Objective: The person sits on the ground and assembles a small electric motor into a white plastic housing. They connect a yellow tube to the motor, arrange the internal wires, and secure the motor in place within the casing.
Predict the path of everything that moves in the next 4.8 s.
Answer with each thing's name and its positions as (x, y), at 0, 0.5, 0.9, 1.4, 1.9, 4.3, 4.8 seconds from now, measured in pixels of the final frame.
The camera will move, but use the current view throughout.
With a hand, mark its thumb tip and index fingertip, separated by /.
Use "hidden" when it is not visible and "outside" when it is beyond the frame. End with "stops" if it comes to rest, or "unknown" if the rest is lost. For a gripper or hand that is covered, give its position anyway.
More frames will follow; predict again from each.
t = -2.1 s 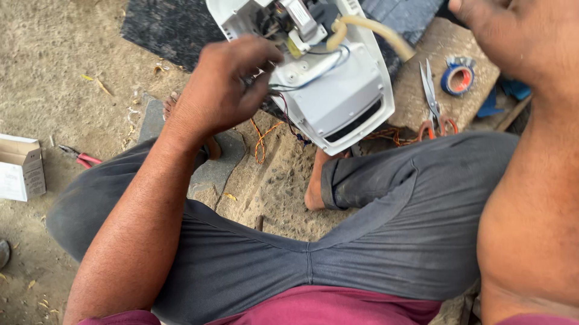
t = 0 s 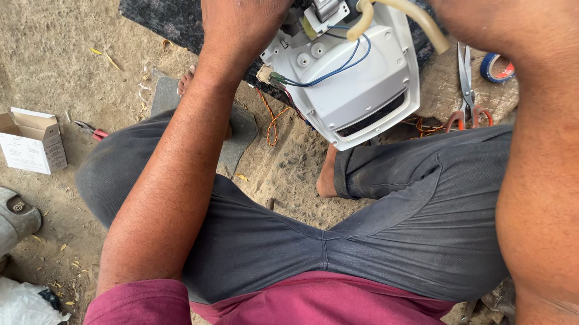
white plastic housing: hidden hidden (338, 52) (338, 31) (339, 27) (332, 23) (331, 24)

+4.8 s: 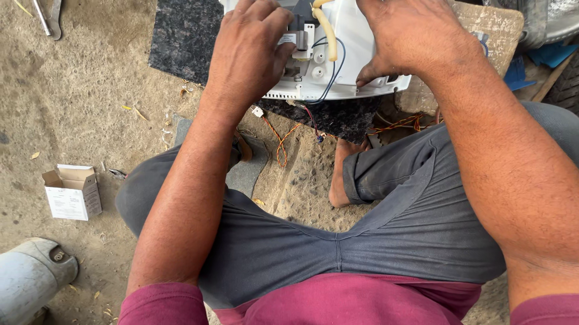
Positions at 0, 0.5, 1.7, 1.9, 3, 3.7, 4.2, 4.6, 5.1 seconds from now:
white plastic housing: (317, 47) (321, 52) (328, 47) (327, 51) (335, 46) (333, 63) (330, 61) (336, 64) (333, 54)
small electric motor with fan: (291, 41) (291, 39) (296, 37) (297, 36) (301, 27) (320, 21) stops
long yellow rubber tube: (320, 3) (320, 3) (342, 22) (341, 25) (341, 19) (344, 49) (313, 46) (285, 31) (309, 70)
left hand: (289, 46)/(285, 23) (287, 44)/(283, 22) (329, 72)/(317, 61) (328, 68)/(317, 60) (322, 62)/(321, 54) (300, 40)/(303, 34) (290, 40)/(295, 27) (317, 76)/(310, 56) (278, 43)/(261, 19)

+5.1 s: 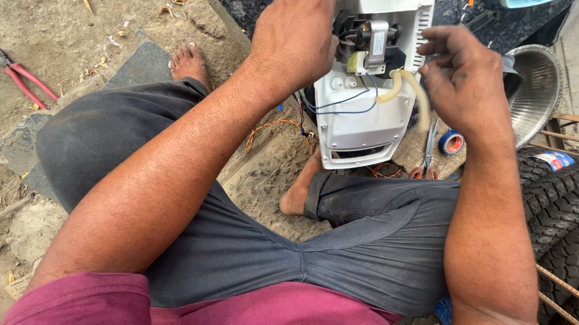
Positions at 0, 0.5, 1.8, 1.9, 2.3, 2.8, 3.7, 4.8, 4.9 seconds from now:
white plastic housing: (366, 81) (369, 78) (372, 76) (372, 74) (370, 73) (371, 95) (383, 75) (376, 93) (376, 93)
small electric motor with fan: (373, 43) (374, 43) (398, 39) (403, 33) (425, 22) (426, 7) (359, 23) (384, 26) (386, 27)
long yellow rubber tube: (421, 95) (421, 95) (428, 97) (437, 95) (439, 108) (461, 97) (399, 125) (440, 107) (439, 108)
left hand: (326, 39)/(325, 7) (324, 22)/outside (329, 44)/(323, 15) (330, 29)/outside outside (418, 62)/outside (359, 34)/(352, 7) (376, 36)/(372, 46) (379, 35)/(373, 45)
right hand: (427, 63)/(429, 36) (366, 64)/(406, 26) (405, 48)/(414, 21) (412, 42)/(418, 18) (440, 40)/(419, 19) (442, 26)/(431, 5) (422, 37)/(434, 24) (412, 71)/(423, 17) (408, 78)/(420, 18)

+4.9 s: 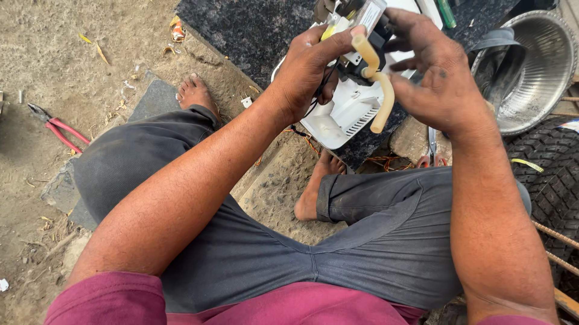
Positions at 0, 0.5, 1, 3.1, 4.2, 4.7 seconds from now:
white plastic housing: (357, 95) (357, 95) (357, 95) (357, 95) (361, 48) (372, 47)
small electric motor with fan: (357, 27) (369, 36) (373, 33) (384, 41) (360, 60) (350, 65)
long yellow rubber tube: (386, 97) (411, 101) (418, 74) (471, 35) (415, 75) (399, 114)
left hand: (352, 36)/(353, 46) (374, 41)/(363, 64) (373, 34)/(366, 72) (332, 9)/(319, 15) (298, 98)/(283, 84) (315, 99)/(319, 18)
right hand: (390, 71)/(389, 13) (390, 66)/(386, 19) (375, 96)/(395, 16) (376, 67)/(402, 13) (349, 94)/(378, 37) (340, 103)/(369, 43)

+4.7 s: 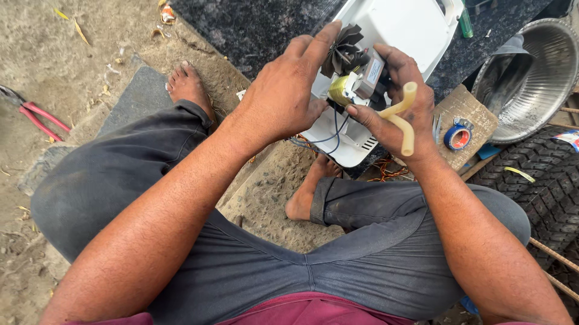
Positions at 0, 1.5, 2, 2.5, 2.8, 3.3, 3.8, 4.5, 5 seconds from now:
white plastic housing: (385, 59) (371, 66) (367, 69) (370, 62) (375, 65) (376, 67) (371, 71) (379, 50) (378, 40)
small electric motor with fan: (357, 72) (387, 65) (408, 61) (380, 84) (374, 86) (371, 89) (366, 93) (364, 96) (366, 98)
long yellow rubber tube: (405, 128) (477, 90) (496, 81) (447, 102) (433, 135) (420, 143) (408, 146) (413, 142) (417, 143)
left hand: (317, 104)/(328, 20) (368, 124)/(353, 89) (352, 114)/(343, 99) (325, 100)/(310, 61) (311, 102)/(310, 58) (307, 101)/(306, 46) (311, 102)/(309, 47) (310, 112)/(309, 53) (304, 122)/(307, 59)
right hand: (345, 112)/(380, 50) (385, 101)/(413, 38) (415, 95)/(421, 41) (377, 119)/(401, 61) (368, 123)/(394, 63) (360, 124)/(388, 68) (358, 127)/(381, 71) (358, 132)/(382, 74) (358, 134)/(383, 77)

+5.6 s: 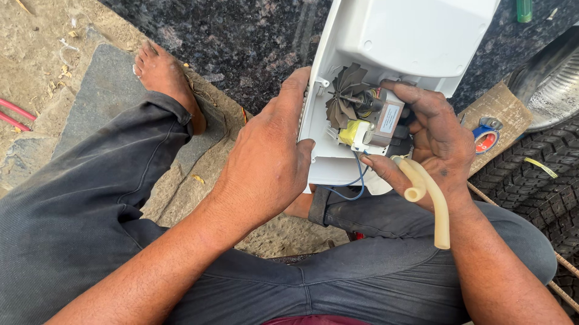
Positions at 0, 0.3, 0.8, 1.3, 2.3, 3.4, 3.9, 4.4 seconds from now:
white plastic housing: (394, 77) (396, 72) (395, 68) (394, 74) (370, 75) (389, 64) (391, 67) (394, 66)
small electric motor with fan: (373, 116) (375, 114) (380, 113) (377, 108) (351, 102) (371, 97) stops
long yellow rubber tube: (437, 199) (435, 201) (419, 207) (413, 221) (413, 221) (439, 131) (457, 131) (429, 200)
left hand: (307, 145)/(305, 64) (311, 145)/(306, 63) (316, 127)/(312, 52) (321, 118)/(306, 37) (352, 123)/(298, 25) (369, 114)/(317, 10) stops
right hand: (362, 155)/(396, 92) (368, 156)/(400, 93) (371, 162)/(403, 90) (452, 128)/(484, 82) (374, 131)/(395, 106) (404, 93)/(409, 88) (417, 91)/(423, 88) (444, 182)/(448, 168)

